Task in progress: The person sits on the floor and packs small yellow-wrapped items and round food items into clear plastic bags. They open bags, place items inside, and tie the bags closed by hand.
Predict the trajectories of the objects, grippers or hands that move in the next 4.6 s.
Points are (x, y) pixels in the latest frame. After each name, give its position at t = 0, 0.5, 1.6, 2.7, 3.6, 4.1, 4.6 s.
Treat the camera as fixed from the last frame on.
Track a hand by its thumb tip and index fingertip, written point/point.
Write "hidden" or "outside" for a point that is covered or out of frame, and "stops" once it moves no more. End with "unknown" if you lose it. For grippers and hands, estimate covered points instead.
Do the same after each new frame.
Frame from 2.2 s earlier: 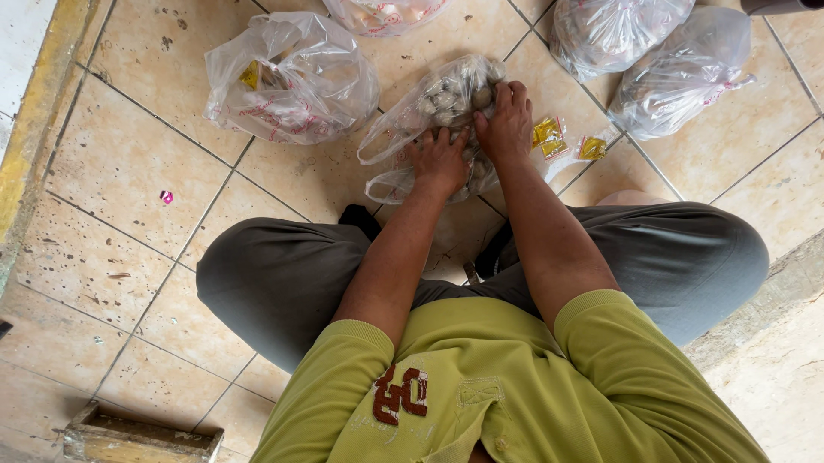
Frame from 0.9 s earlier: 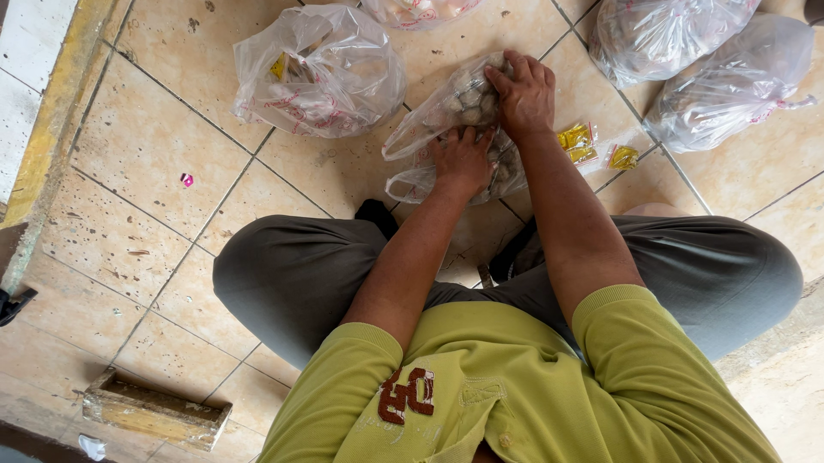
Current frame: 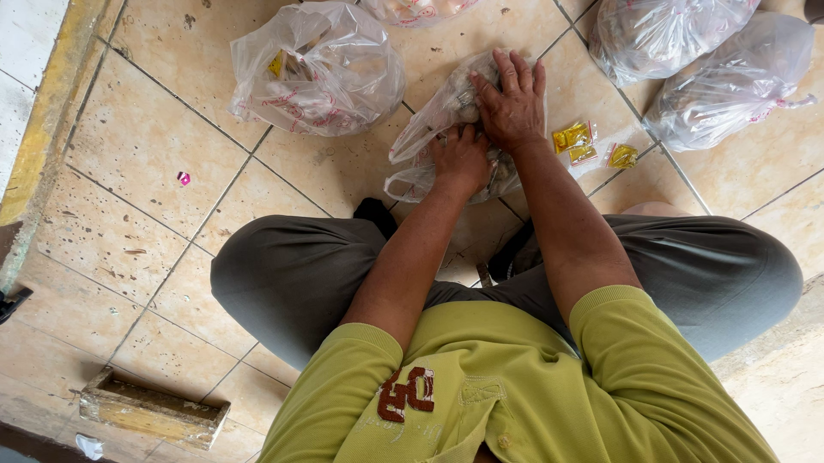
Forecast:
clear bag of round meatballs: (466, 113) (479, 129) (489, 125) (507, 177) (496, 149) (503, 136) (501, 148)
left hand: (492, 165)/(484, 135) (477, 165)/(473, 134) (415, 172)/(409, 161) (459, 150)/(469, 141) (453, 116)/(459, 87) (443, 112)/(455, 81) (449, 128)/(465, 92)
right hand: (476, 100)/(470, 78) (465, 115)/(459, 93) (440, 219)/(423, 196) (613, 166)/(613, 158) (596, 156)/(622, 143) (582, 143)/(615, 132) (596, 196)/(601, 185)

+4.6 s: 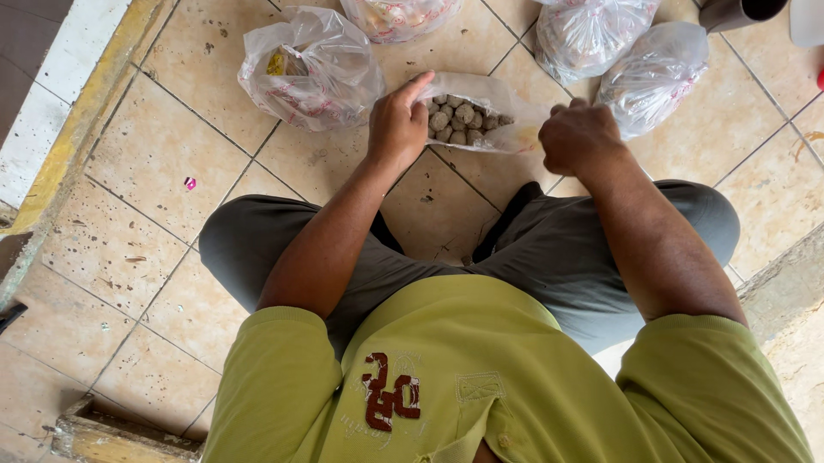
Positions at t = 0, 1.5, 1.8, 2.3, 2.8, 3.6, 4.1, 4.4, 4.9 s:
clear bag of round meatballs: (466, 118) (459, 112) (516, 131) (558, 169) (540, 150) (508, 167) (402, 150) (409, 143) (468, 140)
left hand: (421, 101)/(431, 69) (468, 148)/(450, 67) (457, 141)/(444, 74) (461, 147)/(457, 105) (469, 147)/(469, 118) (501, 158)/(503, 143) (489, 128)/(477, 116) (477, 131)/(471, 130) (463, 126)/(445, 121)
right hand: (551, 157)/(555, 150) (461, 143)/(451, 95) (418, 205)/(406, 152) (445, 183)/(440, 104) (437, 188)/(429, 119) (642, 58)/(630, 15) (468, 160)/(427, 138) (484, 135)/(462, 85) (475, 115)/(492, 127)

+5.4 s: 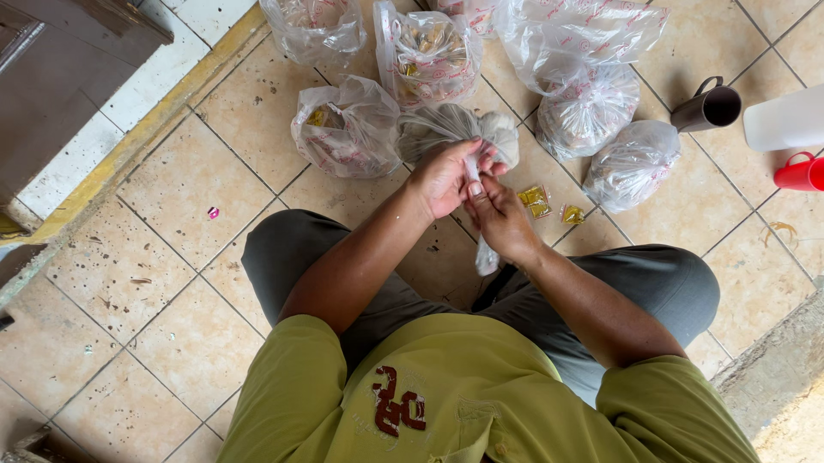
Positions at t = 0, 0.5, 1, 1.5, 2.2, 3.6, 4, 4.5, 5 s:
clear bag of round meatballs: (457, 135) (507, 231) (458, 215) (437, 173) (445, 186) (451, 178) (443, 188) (450, 185) (450, 185)
left hand: (475, 139)/(490, 158) (461, 226)/(450, 222) (435, 213)/(437, 209) (459, 194)/(460, 204) (457, 171)/(475, 178) (464, 199)/(466, 197) (421, 136)/(417, 128) (427, 178)/(416, 174) (303, 90)/(272, 74)
right hand: (468, 191)/(466, 201) (469, 175)/(463, 184) (457, 178)/(456, 170) (446, 182)/(454, 185) (454, 191)/(459, 190) (451, 203)/(466, 189) (447, 188)/(455, 185) (510, 189)/(515, 186) (474, 124)/(478, 120)

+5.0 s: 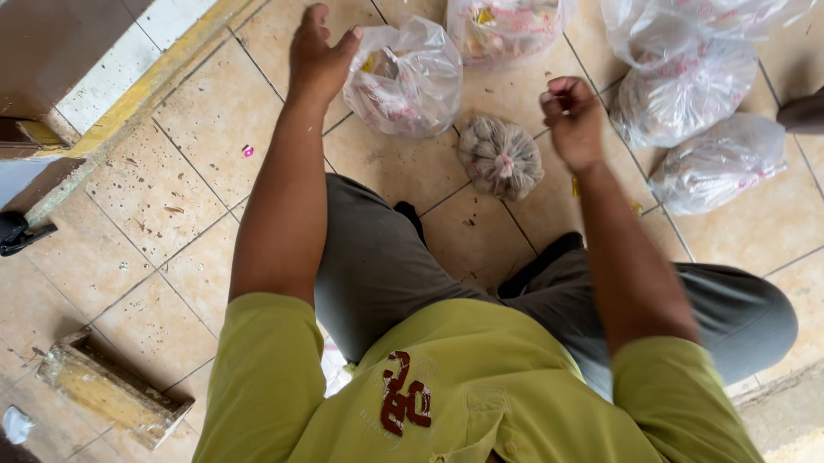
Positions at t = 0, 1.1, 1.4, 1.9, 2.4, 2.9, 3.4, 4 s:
clear bag of round meatballs: (500, 157) (489, 147) (486, 148) (611, 230) (572, 167) (507, 175) (512, 168) (516, 157)
clear plastic outer bag: hidden hidden outside (568, 147) (610, 150) (520, 185) (520, 174) (524, 159)
right hand: (546, 95)/(552, 90) (488, 182)/(490, 148) (498, 173)/(494, 154) (628, 218)/(619, 193) (634, 158)/(637, 146) (523, 170)/(532, 164) (581, 140)/(583, 145) (563, 159)/(562, 174)

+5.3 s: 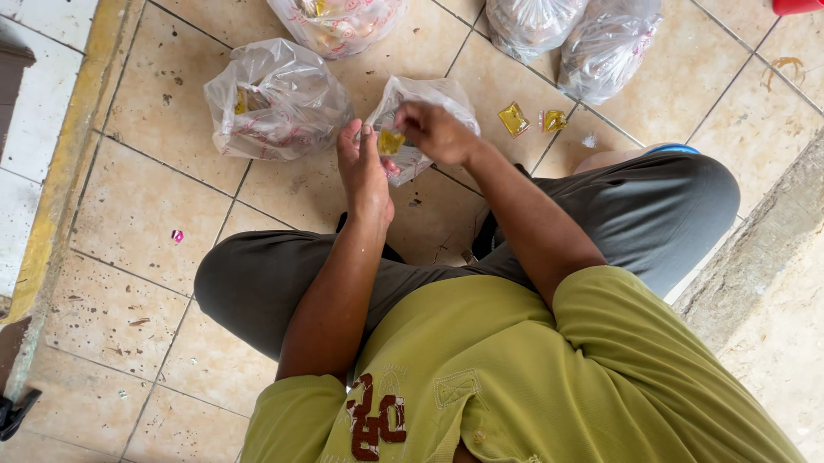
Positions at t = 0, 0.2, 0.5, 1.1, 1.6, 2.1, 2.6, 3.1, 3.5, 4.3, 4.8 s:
clear bag of round meatballs: (431, 109) (431, 109) (431, 109) (431, 109) (427, 121) (433, 131) hidden hidden hidden (412, 141) hidden
clear plastic outer bag: (425, 118) (422, 123) (420, 126) (422, 130) (427, 123) (433, 134) (416, 149) (401, 151) (385, 144) (408, 144) (398, 148)
left hand: (369, 129)/(364, 121) (376, 138)/(374, 132) (395, 146)/(395, 146) (397, 148)/(401, 152) (403, 144)/(395, 139) (402, 145)/(398, 128) (451, 175)/(453, 163) (462, 146)/(464, 138) (417, 108)/(419, 106) (388, 124)/(372, 130) (445, 153)/(439, 157)
right hand: (405, 129)/(401, 127) (406, 148)/(405, 143) (400, 157)/(402, 153) (408, 161)/(404, 155) (487, 83)/(480, 66) (466, 95)/(471, 91) (496, 94)/(496, 73) (457, 99)/(444, 92) (429, 151)/(429, 139) (458, 134)/(460, 131) (433, 136)/(425, 140)

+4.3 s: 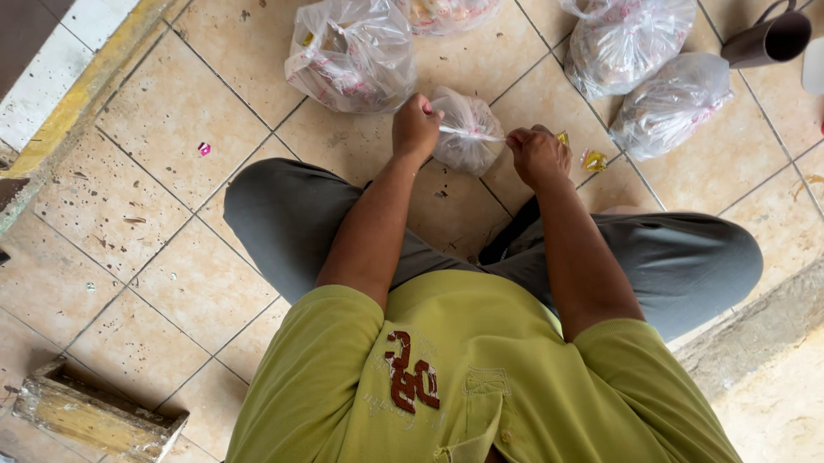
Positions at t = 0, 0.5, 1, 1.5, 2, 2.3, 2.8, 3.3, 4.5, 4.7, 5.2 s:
clear bag of round meatballs: (463, 132) hidden hidden hidden hidden hidden hidden hidden hidden hidden (398, 95)
clear plastic outer bag: (463, 131) (455, 131) (464, 146) (461, 140) (469, 146) (455, 142) (422, 130) (422, 130) (431, 116) (386, 95) (397, 94)
open clear bag of food with yellow packet: (352, 54) (352, 54) (352, 54) (352, 54) (352, 54) (352, 54) (357, 48) (348, 61) outside stops
left hand: (447, 109)/(431, 109) (492, 153)/(484, 156) (456, 100)/(464, 116) (458, 152)/(481, 114) (453, 141)/(462, 125) (401, 47)/(388, 24) (327, 42)/(317, 28) outside outside outside (385, 1)/outside
right hand: (508, 141)/(510, 140) (486, 134)/(477, 136) (467, 139)/(462, 149) (464, 155)/(463, 158) (483, 151)/(490, 153) (485, 121)/(479, 132) (424, 94)/(431, 72) (359, 58)/(372, 53) (444, 125)/(433, 112) (411, 135)/(398, 107) (743, 128)/(765, 116)

